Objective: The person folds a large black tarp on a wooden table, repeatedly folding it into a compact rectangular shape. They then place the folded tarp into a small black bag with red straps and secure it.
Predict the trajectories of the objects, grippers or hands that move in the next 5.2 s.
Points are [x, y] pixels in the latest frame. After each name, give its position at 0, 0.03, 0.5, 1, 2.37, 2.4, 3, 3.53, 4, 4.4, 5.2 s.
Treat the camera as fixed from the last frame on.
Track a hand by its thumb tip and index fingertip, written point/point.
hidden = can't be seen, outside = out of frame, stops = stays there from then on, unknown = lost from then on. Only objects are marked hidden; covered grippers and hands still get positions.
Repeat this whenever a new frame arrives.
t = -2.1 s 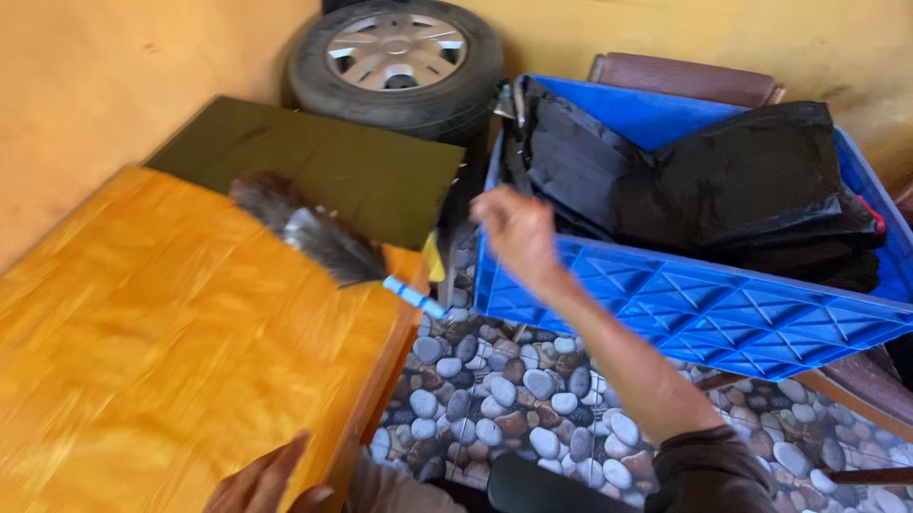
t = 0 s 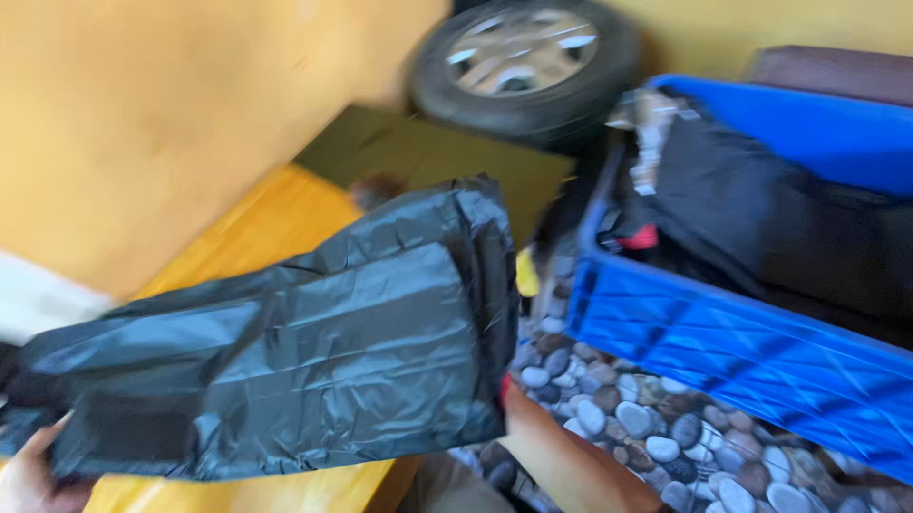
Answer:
black tarp: [285, 356] [272, 382] [192, 489] [246, 435] outside outside outside outside outside outside outside
feather duster with blue handle: [382, 194] [382, 194] [382, 194] [382, 194] [382, 194] [382, 194] [382, 194] [382, 194] [411, 276] [373, 273] [295, 295]
left hand: [66, 415]/[88, 398] [70, 435]/[83, 419] [162, 454]/[13, 489] outside outside outside outside outside/[183, 500] outside/[176, 504] outside outside
right hand: [505, 297]/[462, 271] [492, 311]/[447, 286] outside/[403, 487] [486, 337]/[509, 313] unknown

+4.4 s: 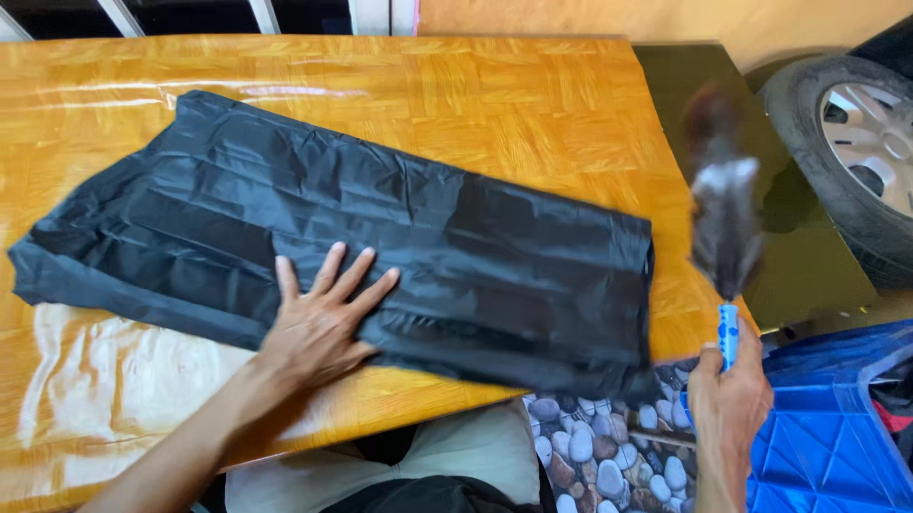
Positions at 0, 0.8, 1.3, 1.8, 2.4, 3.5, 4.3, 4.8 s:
black tarp: [349, 242] [321, 231] [350, 239] [345, 247] [345, 226] [413, 210] [443, 193] [445, 192]
feather duster with blue handle: [725, 221] [673, 176] [346, 166] [335, 196] [684, 186] [683, 197] stops
left hand: [388, 362]/[398, 281] [453, 337]/[397, 254] [448, 330]/[400, 247] [448, 334]/[397, 252] [405, 297]/[388, 250] [370, 285]/[367, 267] [378, 89]/[377, 88] [370, 102]/[370, 104]
right hand: [714, 353]/[737, 321] [646, 297]/[659, 266] [424, 267]/[406, 229] [434, 331]/[418, 290] [686, 281]/[702, 259] [465, 312]/[458, 306] [445, 327]/[432, 296] [391, 315]/[386, 265]

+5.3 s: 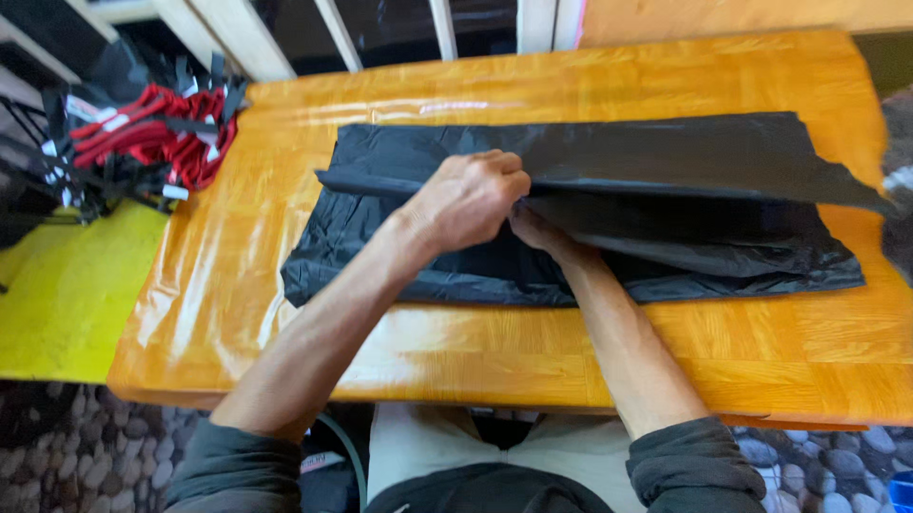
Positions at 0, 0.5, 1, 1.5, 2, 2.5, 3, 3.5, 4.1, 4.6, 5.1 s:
black tarp: [571, 207] [534, 225] [529, 229] [531, 213] [537, 232] [535, 228] [494, 249] [510, 248] [551, 229] [551, 229] [505, 220]
left hand: [509, 203]/[506, 207] [488, 260]/[496, 257] [474, 262]/[471, 262] [430, 319]/[416, 279] [439, 313]/[426, 284] [440, 309]/[425, 271] [434, 338]/[396, 343] [500, 296]/[502, 251] [494, 297]/[491, 248] [498, 300]/[493, 255] [510, 298]/[495, 252]
right hand: [482, 225]/[499, 208] [499, 306]/[516, 290] [515, 245]/[492, 215] [495, 245]/[479, 243] [501, 276]/[488, 281] [508, 289]/[501, 296] [511, 292]/[512, 302] [583, 307]/[574, 298] [454, 229]/[448, 204] [326, 176]/[336, 153] [365, 170]/[371, 159]

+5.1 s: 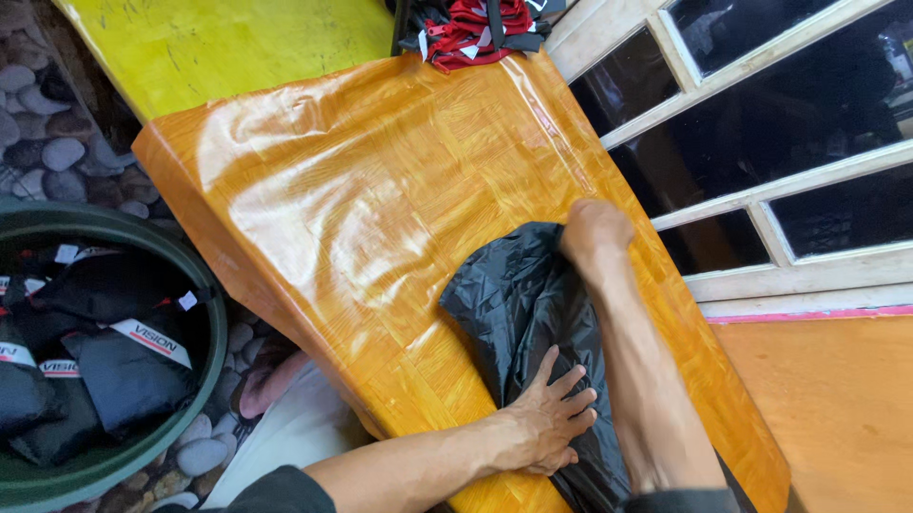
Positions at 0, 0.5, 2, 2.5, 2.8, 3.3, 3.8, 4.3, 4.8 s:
black tarp: [571, 363] [587, 373] [707, 479] [707, 479] [707, 479] [707, 479] [707, 479] [690, 494] [646, 471]
left hand: [575, 471]/[594, 422] [574, 469]/[593, 423] [572, 466]/[602, 424] [625, 393]/[625, 323] [627, 364]/[613, 289] [617, 349]/[608, 277] [609, 346]/[626, 301] [557, 480]/[602, 463] [591, 393]/[584, 396]
right hand: [586, 251]/[589, 242] [549, 288]/[546, 297] [700, 504]/[725, 499] [695, 498]/[716, 502] [695, 497]/[719, 500] outside [699, 488]/outside outside outside

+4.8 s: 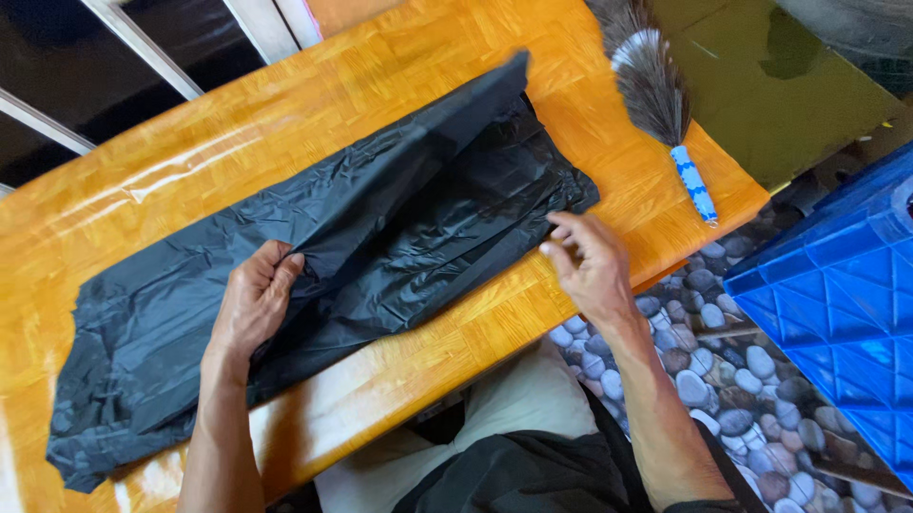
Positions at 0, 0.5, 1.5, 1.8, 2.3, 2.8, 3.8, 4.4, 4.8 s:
black tarp: [321, 271] [318, 258] [290, 265] [281, 254] [306, 251] [329, 251] [328, 263] stops
left hand: [298, 268]/[304, 273] [267, 244]/[276, 251] [256, 237]/[264, 240] [255, 233]/[259, 232] [286, 249]/[295, 235] [325, 288]/[331, 285] [273, 364]/[281, 342] [187, 453]/[177, 436] [201, 448]/[191, 440]
right hand: [545, 250]/[547, 226] [485, 272]/[477, 261] [420, 262]/[414, 258] [393, 218]/[393, 221] [414, 203]/[417, 203] [468, 210]/[477, 204] [576, 191]/[583, 186] [592, 202]/[598, 195] [600, 211]/[601, 201]

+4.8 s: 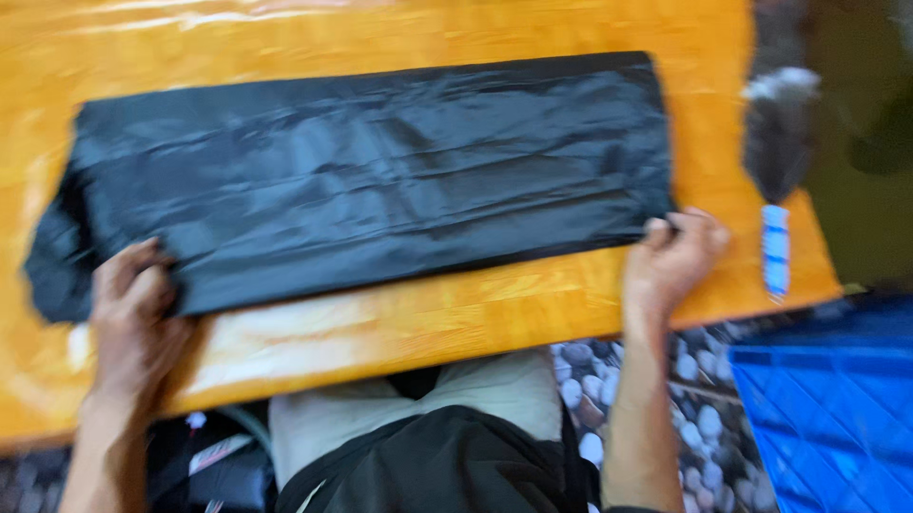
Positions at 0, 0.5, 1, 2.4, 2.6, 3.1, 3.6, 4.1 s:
black tarp: [371, 182] [353, 184] [378, 170] [348, 190] stops
left hand: [172, 326]/[163, 315] [167, 334]/[154, 320] [380, 262]/[368, 177] [390, 274]/[365, 183] [379, 277]/[343, 190] [431, 177]/[381, 105] [277, 164]/[211, 107] [258, 154]/[182, 104]
right hand: [663, 236]/[670, 226] [647, 235]/[655, 227] [651, 241]/[657, 232] [485, 116]/[523, 70] [488, 113]/[527, 69] [506, 116]/[553, 76] stops

